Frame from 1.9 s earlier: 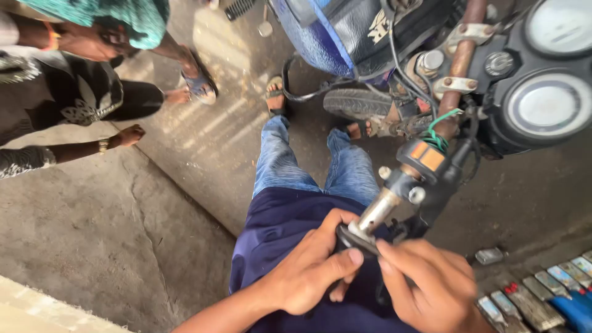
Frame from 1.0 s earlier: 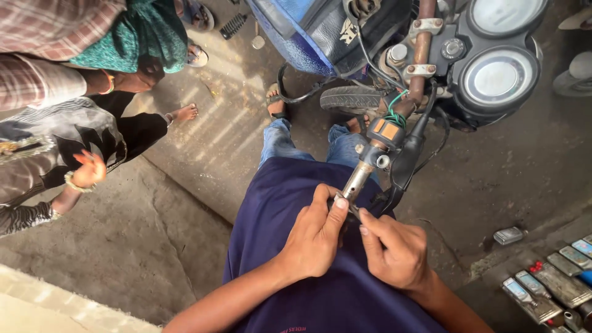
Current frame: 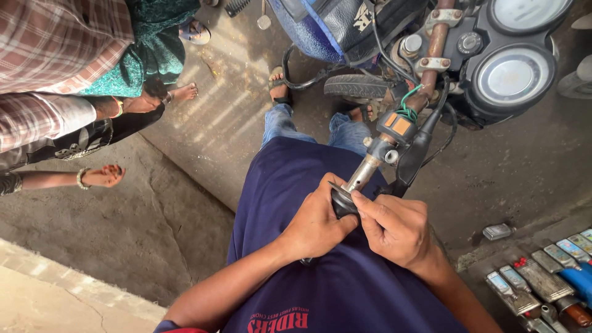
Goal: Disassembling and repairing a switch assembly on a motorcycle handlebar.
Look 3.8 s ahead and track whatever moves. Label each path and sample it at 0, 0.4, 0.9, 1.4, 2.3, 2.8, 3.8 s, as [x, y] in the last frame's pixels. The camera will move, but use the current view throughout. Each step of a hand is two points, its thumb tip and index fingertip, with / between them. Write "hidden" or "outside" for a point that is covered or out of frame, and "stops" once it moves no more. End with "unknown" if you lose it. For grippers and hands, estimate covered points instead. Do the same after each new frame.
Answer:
thin flat metal file: [345, 196] [346, 192] [356, 190] [357, 196] [362, 195] [355, 193] [355, 195]
left hand: [354, 217]/[345, 194] [353, 216]/[344, 190] [361, 212]/[346, 187] [344, 185]/[346, 195] [353, 186]/[345, 197] [347, 182]/[344, 191] [349, 213]/[339, 185]
right hand: [361, 205]/[356, 189] [362, 202]/[355, 187] [374, 196]/[369, 183] [366, 197]/[366, 197] [370, 197]/[368, 193] [367, 197]/[365, 192] [367, 197]/[362, 192]

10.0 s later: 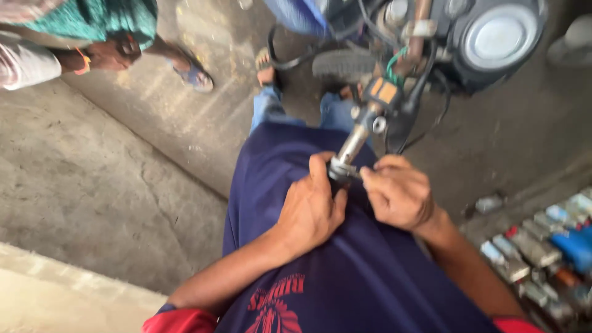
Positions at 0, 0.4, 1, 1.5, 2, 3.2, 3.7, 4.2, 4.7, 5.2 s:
black throttle grip with white collar: [338, 178] [338, 174] [338, 174] [340, 170] stops
thin flat metal file: [352, 171] [355, 165] [348, 164] [352, 165] [360, 163] [355, 160] [352, 163] [352, 164] [354, 164] [359, 162]
left hand: [342, 189]/[331, 159] [344, 184]/[330, 154] [343, 184]/[333, 153] [344, 180]/[333, 152] [348, 178]/[337, 147] [352, 174]/[338, 148] [349, 176]/[336, 146] [348, 174]/[335, 144] [347, 176]/[336, 145] [351, 177]/[337, 148]
right hand: [365, 173]/[363, 167] [367, 175]/[362, 168] [362, 174]/[357, 166] [365, 173]/[359, 167] [373, 157]/[368, 154] [372, 174]/[363, 165] [375, 172]/[368, 161] [372, 171]/[367, 164] [371, 173]/[366, 162] [375, 169]/[374, 157]

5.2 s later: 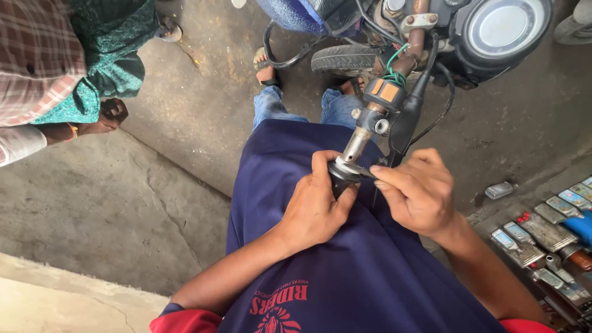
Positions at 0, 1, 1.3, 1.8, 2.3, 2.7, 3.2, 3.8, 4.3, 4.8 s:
thin flat metal file: [362, 171] [357, 168] [349, 172] [350, 172] [346, 171] [359, 163] [352, 160] [428, 162] [444, 145] [355, 172]
left hand: [354, 186]/[338, 157] [362, 183]/[340, 160] [360, 180]/[337, 158] [361, 180]/[339, 160] [359, 180]/[335, 163] [360, 183]/[340, 158] [357, 178]/[335, 157] [344, 168]/[344, 169] [355, 165]/[353, 165] [354, 190]/[349, 172]
right hand: [379, 176]/[377, 165] [377, 172]/[368, 159] [372, 179]/[363, 168] [369, 179]/[361, 170] [367, 178]/[359, 168] [375, 164]/[369, 158] [369, 174]/[359, 165] [424, 171]/[426, 152] [431, 160]/[420, 175] [375, 173]/[369, 160]

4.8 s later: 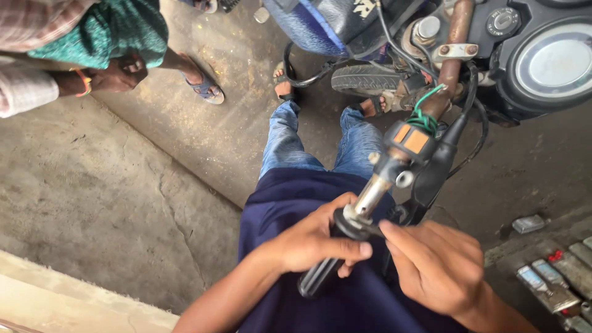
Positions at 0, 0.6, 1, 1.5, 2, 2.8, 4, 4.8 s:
black throttle grip with white collar: [344, 233] [334, 249] [341, 239] [341, 233] [343, 228] [345, 232] [345, 224] [347, 227]
thin flat metal file: [371, 228] [356, 229] [356, 226] [353, 220] [358, 214] [356, 215] stops
left hand: [367, 253]/[363, 225] [339, 211]/[350, 225] [348, 207]/[349, 221] [345, 202]/[347, 217] [350, 200]/[347, 211] [341, 198]/[346, 215] [331, 192]/[339, 212] [334, 191]/[340, 215]
right hand: [395, 231]/[390, 218] [378, 234]/[367, 228] [374, 233]/[366, 224] [376, 227]/[367, 220] [377, 221]/[374, 217] [377, 234]/[364, 224] [372, 235]/[357, 223] [368, 234]/[357, 220]

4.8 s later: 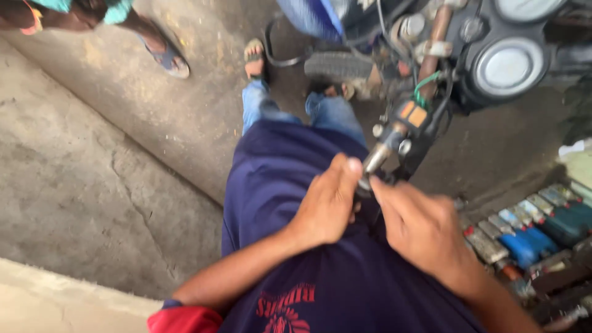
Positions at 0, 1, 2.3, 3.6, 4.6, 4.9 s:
black throttle grip with white collar: [361, 191] [358, 186] [354, 176] [356, 170] [357, 169] [359, 165]
left hand: [354, 160]/[351, 183] [350, 156]/[353, 181] [363, 175]/[358, 167] [363, 168]/[359, 163] [358, 164]/[355, 170] [361, 161]/[357, 163]
right hand: [380, 195]/[373, 183] [382, 184]/[373, 173] [377, 186]/[382, 181] [380, 185]/[380, 176] [378, 180]/[376, 171] [378, 180]/[374, 173]

